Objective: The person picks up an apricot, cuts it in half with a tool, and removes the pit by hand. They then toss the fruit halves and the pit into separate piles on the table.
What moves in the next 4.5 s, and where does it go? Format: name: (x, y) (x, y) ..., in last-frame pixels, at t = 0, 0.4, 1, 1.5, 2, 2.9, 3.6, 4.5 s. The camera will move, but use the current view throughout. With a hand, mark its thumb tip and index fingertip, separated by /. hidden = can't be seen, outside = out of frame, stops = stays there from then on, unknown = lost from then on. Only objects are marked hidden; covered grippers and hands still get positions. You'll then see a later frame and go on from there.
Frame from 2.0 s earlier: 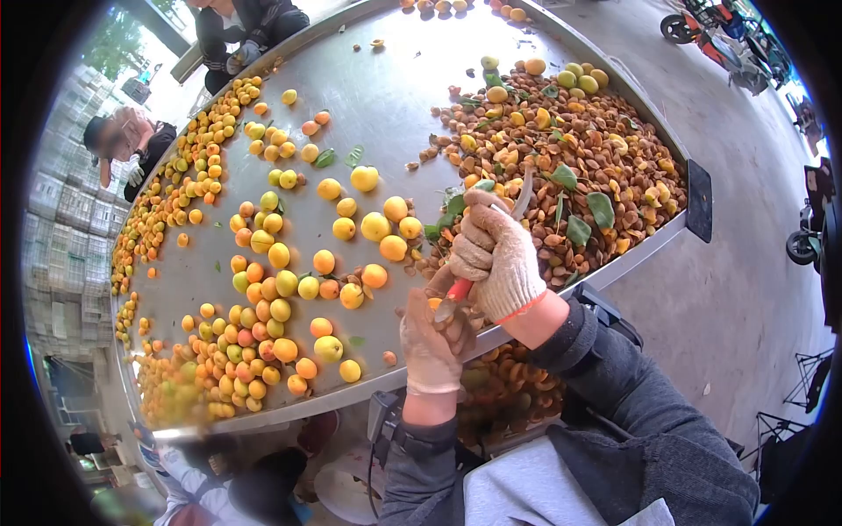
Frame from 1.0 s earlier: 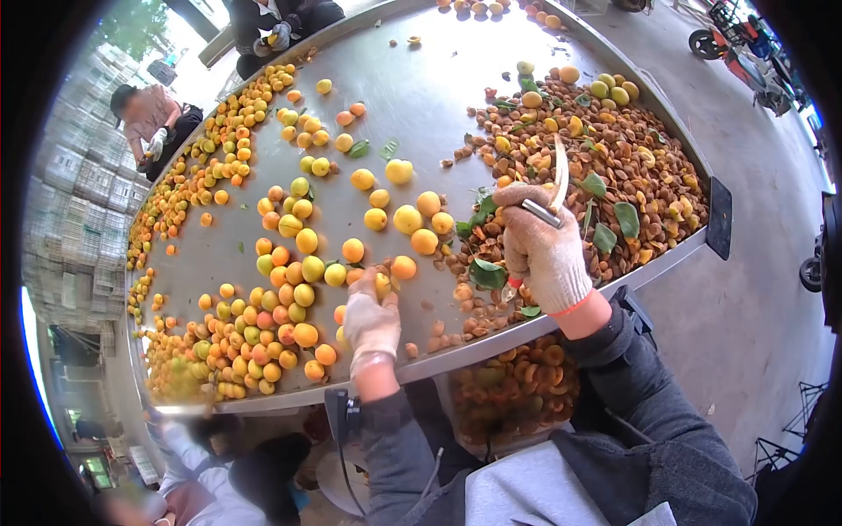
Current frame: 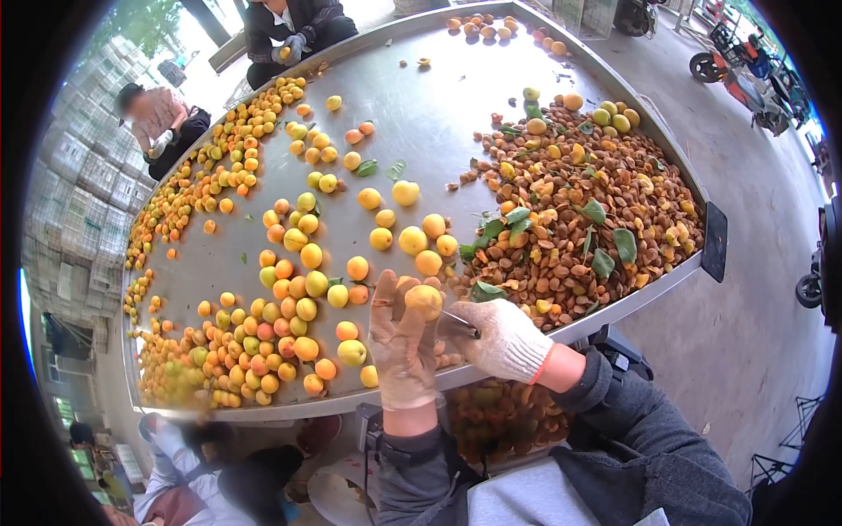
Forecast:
curved knife with red handle: (460, 325) (463, 321) (474, 325) (474, 322) (464, 326) (545, 252) (590, 250) (538, 247)
yellow-orange apricot: (422, 302) (442, 310) (451, 310) (445, 308) (448, 318) (507, 270) (478, 313) (501, 330)
left hand: (413, 308)/(393, 272) (453, 321)/(411, 273) (474, 324)/(446, 285) (472, 328)/(441, 283) (472, 328)/(441, 289) (455, 348)/(456, 304) (467, 310)/(479, 293) (495, 322)/(501, 303)
right hand: (453, 334)/(444, 319) (457, 331)/(441, 313) (461, 335)/(448, 314) (459, 335)/(445, 313) (445, 352)/(434, 347) (516, 257)/(495, 251) (553, 234)/(548, 214) (515, 224)/(510, 216)

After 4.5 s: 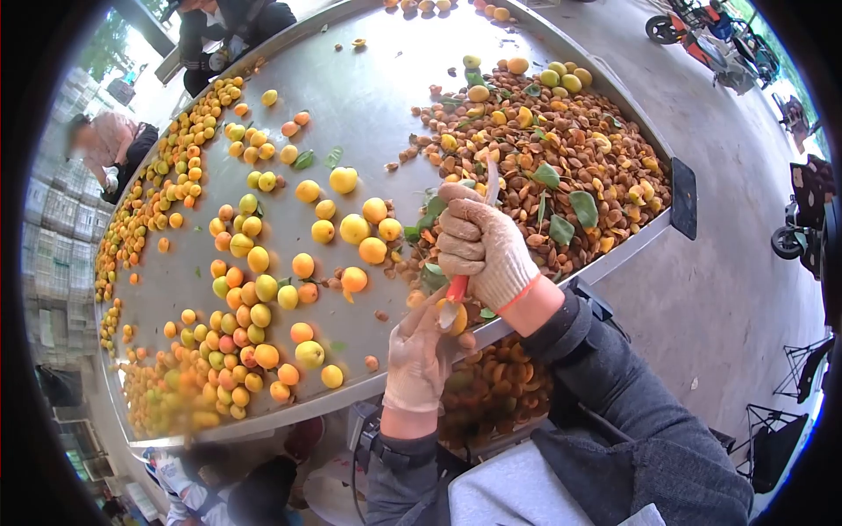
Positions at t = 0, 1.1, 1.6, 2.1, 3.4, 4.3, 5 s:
curved knife with red handle: (482, 221) (427, 285) (460, 259) (438, 283) (409, 320) (421, 318) hidden
yellow-orange apricot: (450, 317) (370, 301) (499, 404) hidden hidden hidden hidden
yellow-green apricot: (309, 354) (309, 354) (309, 354) (310, 331) (355, 304) (378, 309) (388, 306)
left hand: (443, 308)/(450, 285) (357, 298)/(367, 277) (374, 360)/(346, 335) (319, 349)/(288, 305) (357, 322)/(346, 279) (395, 323)/(379, 281) (428, 324)/(379, 284)
right hand: (452, 198)/(446, 190) (411, 298)/(401, 276) (428, 270)/(417, 254) (413, 305)/(398, 291) (412, 333)/(396, 317) (409, 331)/(391, 303) (421, 286)/(406, 308)

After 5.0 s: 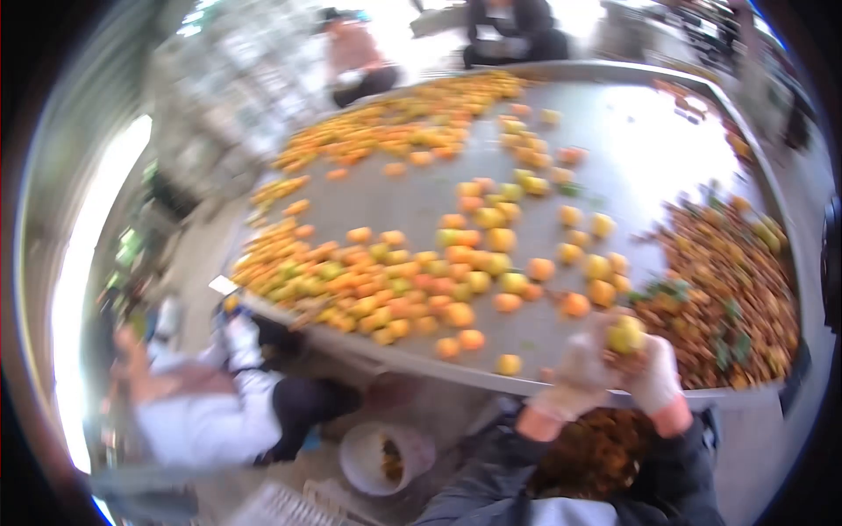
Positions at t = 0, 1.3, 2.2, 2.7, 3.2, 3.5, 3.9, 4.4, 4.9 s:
left hand: (644, 359)/(622, 316) (644, 354)/(626, 313) (637, 343)/(624, 308) (630, 345)/(615, 305) (625, 351)/(610, 305) (626, 350)/(608, 307) (625, 352)/(607, 310) (619, 333)/(604, 301) (637, 370)/(623, 331)
right hand: (634, 336)/(616, 345) (620, 363)/(613, 349) (610, 356)/(609, 335) (603, 362)/(603, 340) (601, 361)/(599, 352) (606, 356)/(603, 346) (609, 355)/(606, 342) (602, 359)/(603, 341) (597, 385)/(593, 379)

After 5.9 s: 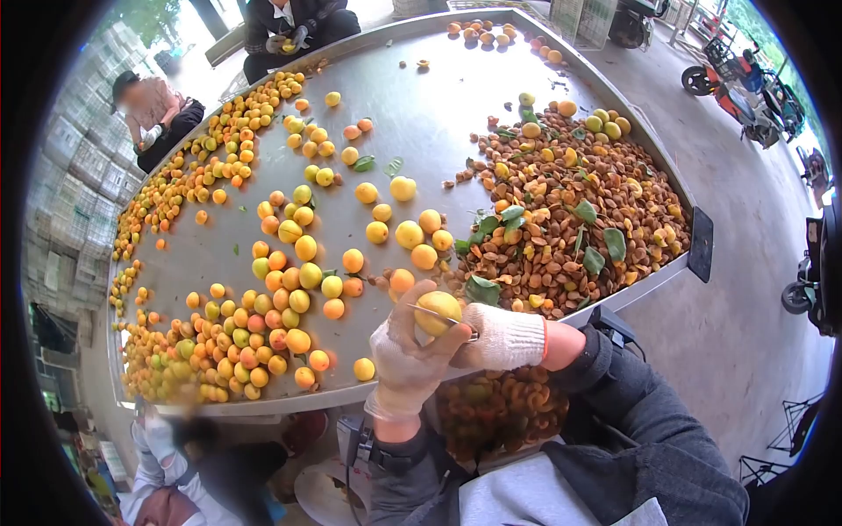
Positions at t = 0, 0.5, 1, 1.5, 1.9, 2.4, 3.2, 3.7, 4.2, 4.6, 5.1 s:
curved knife with red handle: (460, 326) (459, 324) (458, 326) (461, 332) (453, 341) (505, 299) (482, 299) (476, 331) (462, 349) (453, 359) (454, 362)
yellow-green apricot: (437, 313) (436, 309) (428, 305) (432, 314) (430, 324) (389, 307) (447, 313) (430, 315) (429, 339) (417, 350) (418, 367)
left hand: (473, 328)/(427, 286) (463, 321)/(427, 284) (433, 307)/(414, 276) (460, 313)/(426, 289) (462, 326)/(424, 294) (423, 308)/(377, 279) (449, 319)/(436, 279) (448, 329)/(418, 280) (482, 346)/(423, 273) (346, 324)/(391, 265) (415, 324)/(381, 271)
right hand: (447, 358)/(442, 357) (450, 342)/(445, 338) (457, 335)/(448, 319) (451, 334)/(446, 323) (441, 375)/(429, 373) (492, 319)/(477, 314) (462, 333)/(448, 287) (468, 344)/(454, 339) (446, 375)/(442, 372) (434, 383)/(420, 364) (444, 390)/(425, 390)

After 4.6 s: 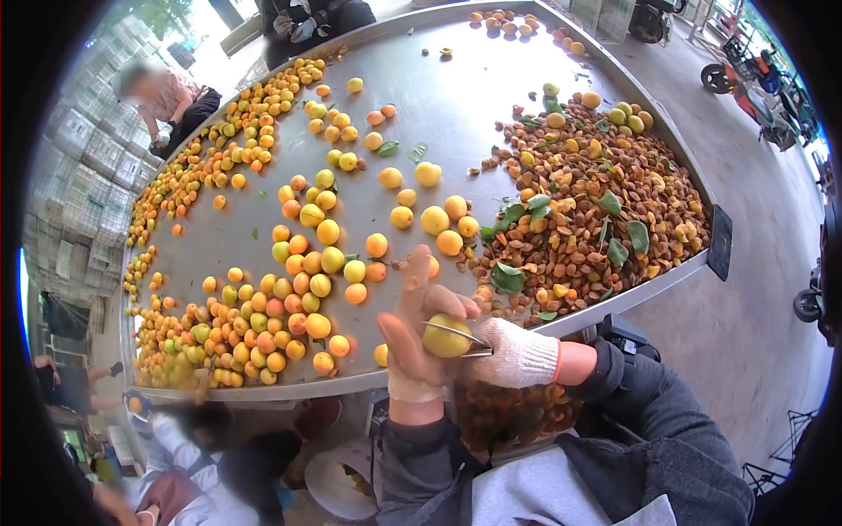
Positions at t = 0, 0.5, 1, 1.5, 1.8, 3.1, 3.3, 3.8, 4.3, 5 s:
curved knife with red handle: (479, 346) (480, 350) (476, 357) (470, 331) (483, 303) (528, 276) (526, 275) (519, 268) (527, 261) (523, 276)
yellow-green apricot: (446, 335) (446, 352) (439, 353) (438, 320) (457, 291) (470, 293) (493, 283) (486, 280) (492, 281) (501, 293)
left hand: (376, 306)/(421, 249) (447, 308)/(410, 254) (416, 296)/(409, 255) (373, 285)/(412, 264) (480, 300)/(438, 266) (489, 304)/(452, 263) (502, 304)/(484, 265) (493, 284)/(482, 257) (487, 284)/(483, 260) (514, 313)/(497, 270)
right hand: (459, 370)/(445, 350) (468, 378)/(449, 377) (458, 385)/(446, 383) (464, 343)/(454, 331) (473, 323)/(462, 309) (496, 293)/(488, 269) (497, 302)/(491, 272) (496, 280)/(488, 264) (504, 275)/(500, 253) (502, 291)/(496, 275)

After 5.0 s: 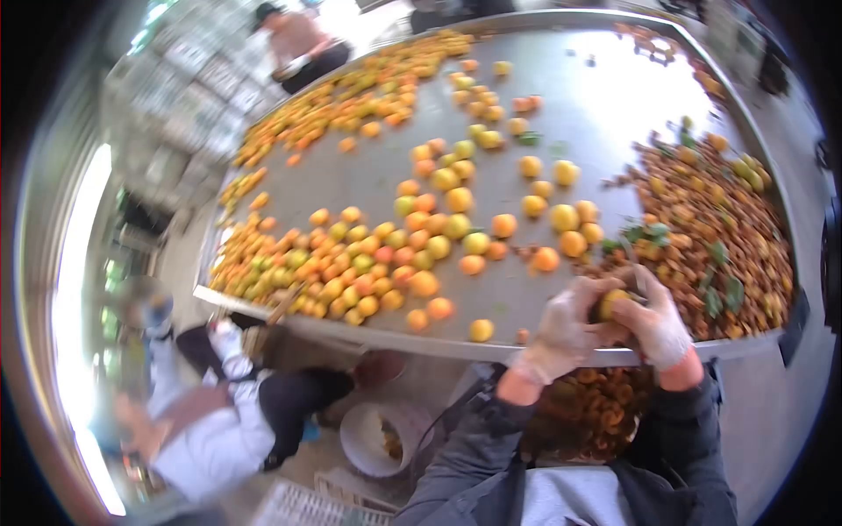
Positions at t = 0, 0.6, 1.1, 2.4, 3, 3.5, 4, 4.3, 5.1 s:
curved knife with red handle: (637, 295) (643, 284) hidden (730, 281) (726, 274) (679, 261) (681, 263) (680, 243) (601, 292)
yellow-green apricot: (612, 305) (608, 299) (604, 285) (607, 316) (628, 340) (615, 332) (604, 325) (613, 337) hidden
left hand: (615, 327)/(613, 282) (612, 318)/(613, 273) (600, 289)/(591, 265) (583, 284)/(619, 283) (621, 297)/(647, 307) (642, 336)/(641, 306) (620, 312)/(625, 286) (629, 314)/(630, 305) (629, 308)/(635, 285)
right hand: (615, 303)/(613, 286) (617, 292)/(606, 274) (604, 291)/(595, 273) (711, 259)/(704, 236) (704, 262)/(699, 245) (652, 267)/(644, 252) (655, 265)/(653, 255) (664, 242)/(656, 226) (597, 297)/(597, 285)

